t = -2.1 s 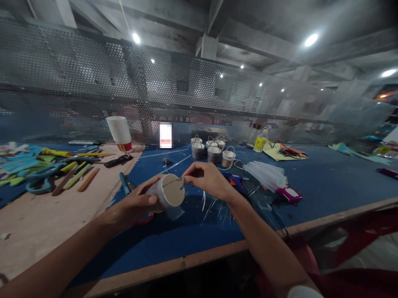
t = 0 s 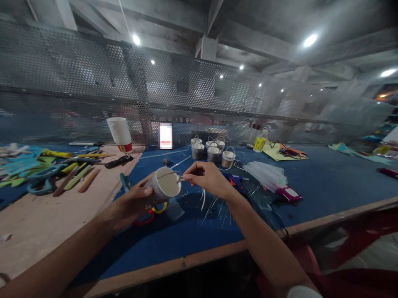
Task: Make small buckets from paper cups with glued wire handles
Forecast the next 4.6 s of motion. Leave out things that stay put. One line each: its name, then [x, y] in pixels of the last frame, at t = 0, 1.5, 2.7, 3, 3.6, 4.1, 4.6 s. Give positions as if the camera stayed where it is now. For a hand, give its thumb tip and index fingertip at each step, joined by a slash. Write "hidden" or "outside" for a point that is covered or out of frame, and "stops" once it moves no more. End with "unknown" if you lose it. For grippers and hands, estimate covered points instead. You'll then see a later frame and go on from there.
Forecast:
gray-wrapped paper cup bucket with wire handle: [165, 185] [166, 176] [163, 178] [163, 178] [164, 178] [164, 179] [158, 177]
curved white paper strip: [204, 192] [186, 165] [172, 175] [171, 177] [172, 176] [169, 180] [171, 175]
left hand: [153, 188]/[167, 172] [157, 178]/[170, 174] [162, 184]/[166, 173] stops
right hand: [183, 177]/[185, 177] [187, 167]/[190, 161] [180, 179]/[173, 179] [177, 179]/[173, 179] [180, 180]/[174, 179] [174, 184]/[170, 184] [178, 183]/[170, 181]

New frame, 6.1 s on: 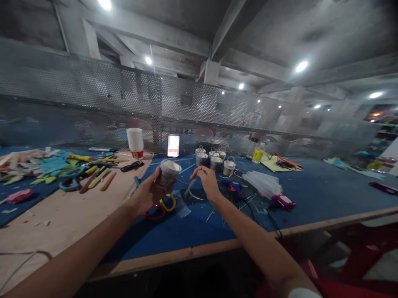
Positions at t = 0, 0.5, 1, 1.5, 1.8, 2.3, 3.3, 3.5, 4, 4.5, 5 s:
gray-wrapped paper cup bucket with wire handle: [168, 174] [168, 175] [171, 175] [172, 175] [175, 175] [176, 176] [190, 154] [191, 151] [188, 156] stops
curved white paper strip: [190, 190] [187, 195] [180, 201] stops
left hand: [162, 168]/[171, 167] [164, 171]/[171, 167] [166, 173]/[173, 169] [172, 179]/[175, 172] [173, 179]/[178, 175] [179, 185]/[176, 174] [178, 183]/[176, 174] [178, 183]/[176, 179] [180, 186]/[179, 182] [179, 186]/[179, 182] [176, 181]/[174, 178]
right hand: [196, 172]/[192, 177] [185, 181]/[185, 187] [189, 180]/[184, 182] [174, 178]/[183, 163] [182, 177]/[186, 162] [179, 181]/[186, 161] [193, 150]/[200, 143] [190, 149]/[200, 141] [187, 155]/[194, 145] [188, 154]/[195, 145] [195, 155]/[195, 153]

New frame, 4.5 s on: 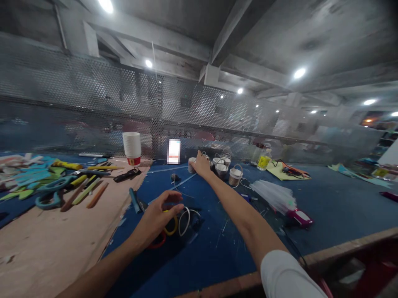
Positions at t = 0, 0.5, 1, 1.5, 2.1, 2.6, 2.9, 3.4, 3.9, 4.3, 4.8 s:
gray-wrapped paper cup bucket with wire handle: [193, 165] [194, 166] [194, 166] [191, 168] [180, 191] [190, 201] [189, 207] stops
left hand: [184, 203]/[183, 197] [180, 197]/[177, 191] [179, 197]/[176, 193] [175, 193]/[171, 187] [183, 204]/[177, 184] [172, 190]/[174, 191] [175, 194]/[172, 197] [179, 202]/[175, 202] [176, 201]/[174, 201] [178, 203]/[174, 203] [179, 199]/[176, 198]
right hand: [191, 161]/[198, 152] [199, 163]/[199, 160] unknown

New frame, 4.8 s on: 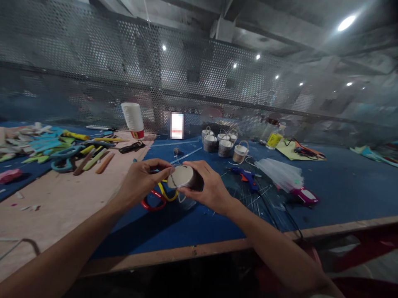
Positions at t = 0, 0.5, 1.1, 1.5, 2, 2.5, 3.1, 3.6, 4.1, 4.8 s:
right hand: [179, 191]/[182, 164] [181, 188]/[184, 161] [183, 185]/[187, 159] [183, 190]/[181, 165] [181, 187]/[187, 160] [179, 189]/[185, 161] [181, 187]/[186, 161] [182, 189]/[183, 163] [183, 184]/[189, 159] [181, 185]/[187, 159]

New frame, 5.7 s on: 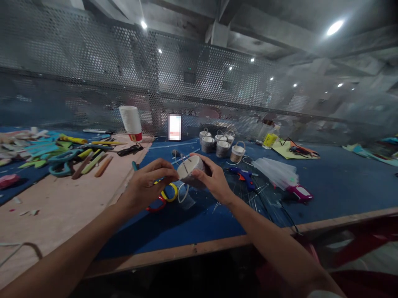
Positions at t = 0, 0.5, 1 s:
gray-wrapped paper cup bucket with wire handle: [191, 170] [183, 175] [182, 177]
left hand: [174, 176]/[179, 178] [176, 171]/[173, 170] [174, 168]/[173, 171]
right hand: [192, 171]/[191, 155] [187, 179]/[184, 160] [185, 183]/[183, 163]

